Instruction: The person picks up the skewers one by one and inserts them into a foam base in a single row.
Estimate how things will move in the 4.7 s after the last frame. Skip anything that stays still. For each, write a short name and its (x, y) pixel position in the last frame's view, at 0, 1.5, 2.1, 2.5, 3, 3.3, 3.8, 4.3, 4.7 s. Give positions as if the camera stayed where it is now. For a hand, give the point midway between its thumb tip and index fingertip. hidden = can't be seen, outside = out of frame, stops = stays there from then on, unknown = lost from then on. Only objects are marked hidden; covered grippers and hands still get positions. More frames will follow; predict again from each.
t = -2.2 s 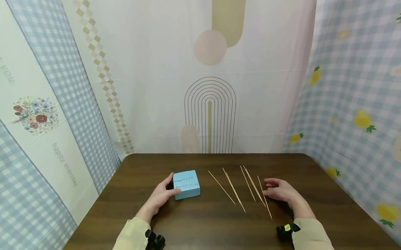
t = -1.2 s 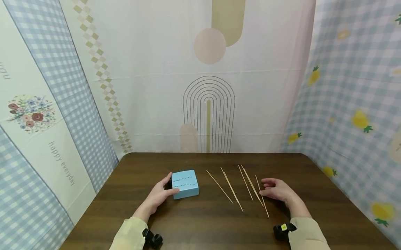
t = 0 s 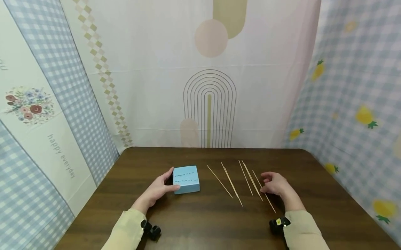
thin wooden skewer: (264, 192) (264, 185) (261, 179) (257, 178) (239, 173) (230, 167) (215, 158) (198, 155) (187, 157)
right hand: (262, 182) (265, 175) (262, 171) (257, 170) (240, 166) (230, 162) (216, 155) (198, 154) (187, 156)

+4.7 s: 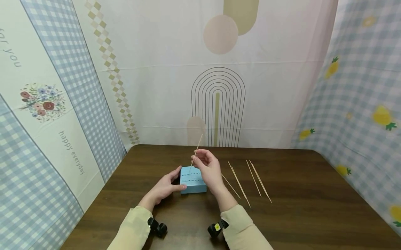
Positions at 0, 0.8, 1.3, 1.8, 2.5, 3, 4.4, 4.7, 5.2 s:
thin wooden skewer: (195, 156) (186, 159) (185, 160) (183, 163) stops
right hand: (195, 154) (187, 158) (186, 160) (184, 163) (184, 166) (184, 169) (187, 172) (200, 166) (212, 164)

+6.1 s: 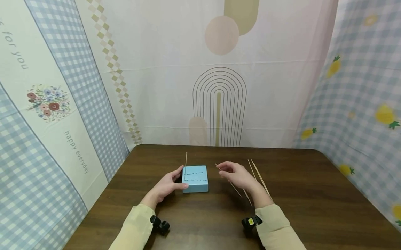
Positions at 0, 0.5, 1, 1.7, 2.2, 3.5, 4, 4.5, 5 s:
right hand: (220, 170) (235, 168) (243, 166) (254, 167) (262, 169) (265, 177) (267, 178) stops

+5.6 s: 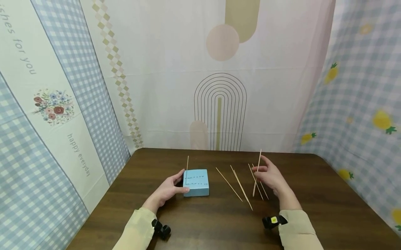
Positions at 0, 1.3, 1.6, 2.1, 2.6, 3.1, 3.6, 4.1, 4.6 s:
thin wooden skewer: (257, 173) (200, 160) (198, 163) (193, 166) (192, 169) stops
right hand: (259, 164) (200, 160) (197, 162) (193, 167) (192, 171) stops

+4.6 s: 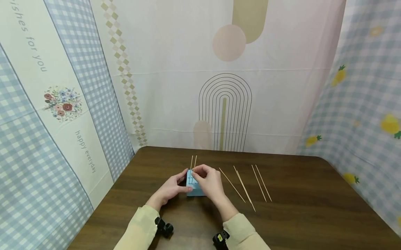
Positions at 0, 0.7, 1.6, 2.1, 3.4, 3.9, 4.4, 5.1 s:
right hand: (194, 172) (211, 165) (249, 167) (259, 171) (265, 178) stops

